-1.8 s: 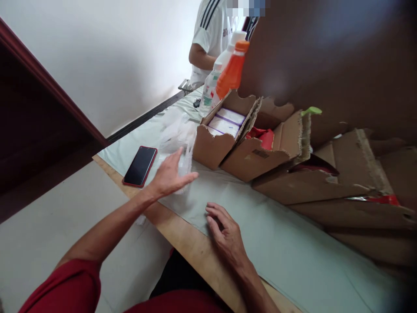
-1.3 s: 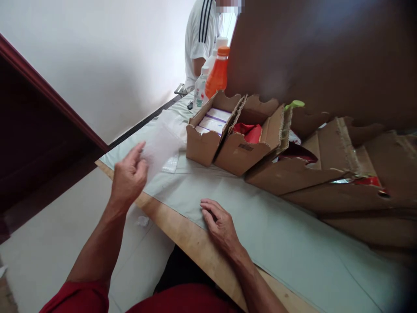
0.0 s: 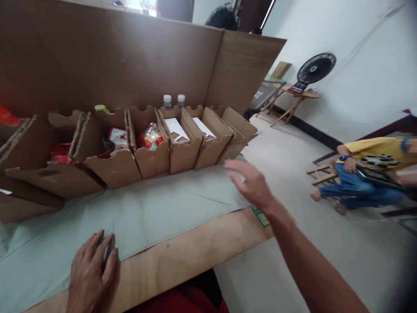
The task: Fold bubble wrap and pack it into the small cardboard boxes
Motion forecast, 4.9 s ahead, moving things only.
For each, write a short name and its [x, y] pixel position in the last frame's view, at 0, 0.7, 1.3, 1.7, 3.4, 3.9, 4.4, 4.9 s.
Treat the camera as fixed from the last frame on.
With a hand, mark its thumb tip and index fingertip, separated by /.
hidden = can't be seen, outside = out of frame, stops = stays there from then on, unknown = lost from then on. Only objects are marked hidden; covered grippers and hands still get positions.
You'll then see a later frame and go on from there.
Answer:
small cardboard box of red and pink snacks: [236, 135] [244, 154] [227, 166] [226, 165] [224, 164] [232, 160] [198, 170] [198, 170]
left hand: [112, 251]/[114, 233] [112, 251]/[110, 237] [183, 220]/[181, 199] [203, 194]/[198, 174] [139, 235]/[146, 211] [213, 205]/[201, 178] [57, 239]/[63, 226] outside
right hand: [229, 172]/[220, 166] [242, 159]/[242, 162] [292, 143]/[288, 144] [257, 169]/[245, 169] [234, 185]/[237, 184] [243, 169]/[245, 166] unknown

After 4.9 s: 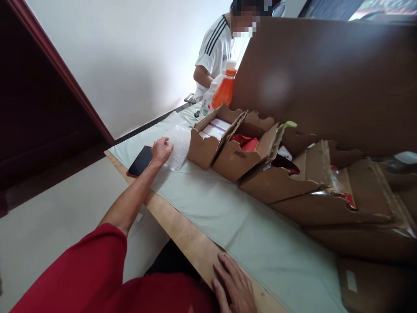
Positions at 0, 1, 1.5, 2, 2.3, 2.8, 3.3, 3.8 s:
clear bubble wrap piece: [179, 147] [175, 154] [175, 160] [175, 160] [175, 160] [175, 160] hidden hidden
wide creased bubble wrap sheet: hidden hidden [180, 124] [173, 108] [219, 208] [213, 241] [176, 185] [172, 168]
left hand: [171, 145]/[171, 141] [167, 156]/[166, 157] [178, 130]/[172, 129] [167, 124]/[168, 124] [230, 246]/[237, 242] [207, 231]/[195, 201] [165, 165]/[168, 161] [176, 124]/[176, 123]

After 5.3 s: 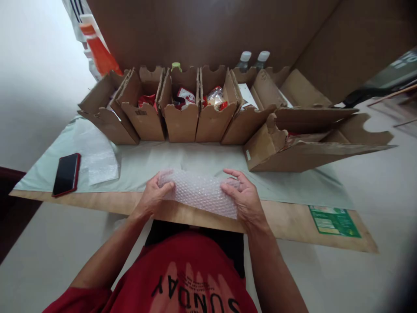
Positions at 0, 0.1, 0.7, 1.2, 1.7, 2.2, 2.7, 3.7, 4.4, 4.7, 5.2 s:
narrow bubble wrap strip: [198, 192] [201, 189] [196, 181] [195, 181] [198, 181] [204, 187] [208, 190] [202, 181] [201, 183] [202, 179] [201, 173]
left hand: [175, 181]/[173, 172] [176, 179]/[176, 171] [191, 191]/[190, 172] [189, 191]/[193, 174] [161, 189]/[161, 174] [185, 207]/[188, 188] [176, 185]/[182, 185] [178, 173]/[181, 165] [203, 171]/[209, 156] [196, 206]/[203, 199] [194, 187]/[198, 173]
right hand: [222, 183]/[222, 170] [221, 178]/[223, 165] [190, 186]/[188, 172] [201, 190]/[196, 178] [206, 194]/[202, 183] [220, 209]/[220, 192] [242, 190]/[237, 183] [224, 174]/[221, 169] [213, 200]/[206, 194] [214, 197]/[209, 196] [213, 198]/[202, 190]

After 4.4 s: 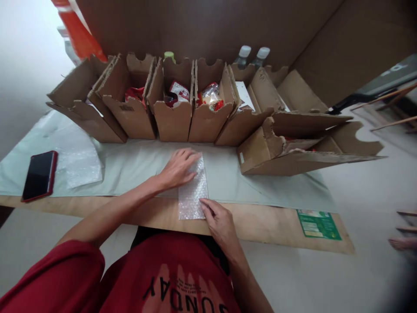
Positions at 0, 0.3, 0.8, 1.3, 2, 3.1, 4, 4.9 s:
narrow bubble wrap strip: [192, 187] [194, 183] [192, 176] [191, 180] [191, 186] [202, 206] [414, 135] [286, 159]
small cardboard box of red and pink snacks: [303, 145] [303, 145] [303, 145] [303, 145] [303, 145] [303, 145] [319, 150] [320, 150]
left hand: [194, 174]/[201, 158] [186, 212]/[193, 204] [185, 190]/[189, 175] [181, 194]/[187, 189] [181, 193]/[186, 185] [200, 203]/[196, 197] [296, 171]/[309, 174] [290, 170]/[306, 172]
right hand: [204, 205]/[197, 198] [205, 203]/[200, 201] [204, 203]/[193, 194] [202, 194]/[196, 188] [201, 195]/[195, 189] [215, 212]/[218, 192] outside [279, 156]/[270, 158]

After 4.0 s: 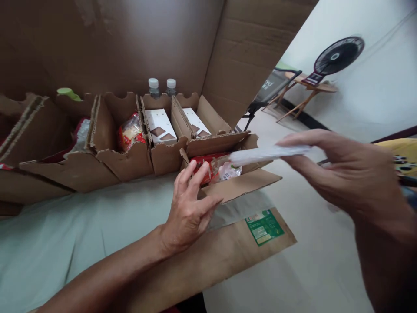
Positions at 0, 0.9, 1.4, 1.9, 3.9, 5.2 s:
narrow bubble wrap strip: [267, 155] [212, 177] [208, 177] [208, 177] hidden hidden
small cardboard box of red and pink snacks: [228, 167] [228, 168] [227, 167] [211, 185] [249, 171] [233, 129]
left hand: [212, 198]/[221, 200] [209, 196]/[220, 196] [199, 201]/[181, 170] [184, 236]/[166, 196] [248, 272]/[254, 230] [184, 219]/[190, 212]
right hand: [286, 149]/[281, 143] [208, 174]/[202, 177] [275, 168]/[283, 155] [229, 208]/[232, 194] [266, 179]/[261, 172] [233, 155]/[236, 150]

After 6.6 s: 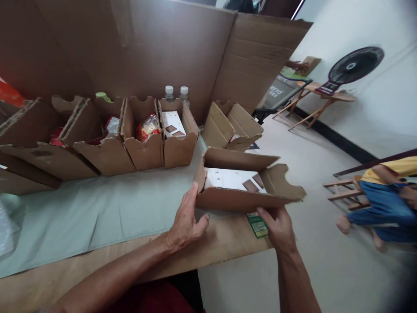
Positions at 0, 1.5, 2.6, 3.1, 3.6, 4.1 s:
wide creased bubble wrap sheet: [7, 230] [7, 230] [120, 235] [150, 219] [157, 212] [152, 216]
small cardboard box with white carton: [244, 183] [231, 156] stops
right hand: [254, 204]/[258, 190] [77, 209]/[79, 208] [117, 235]/[125, 227] [156, 230]/[155, 219] [166, 217]/[166, 217] [160, 218]/[157, 203]

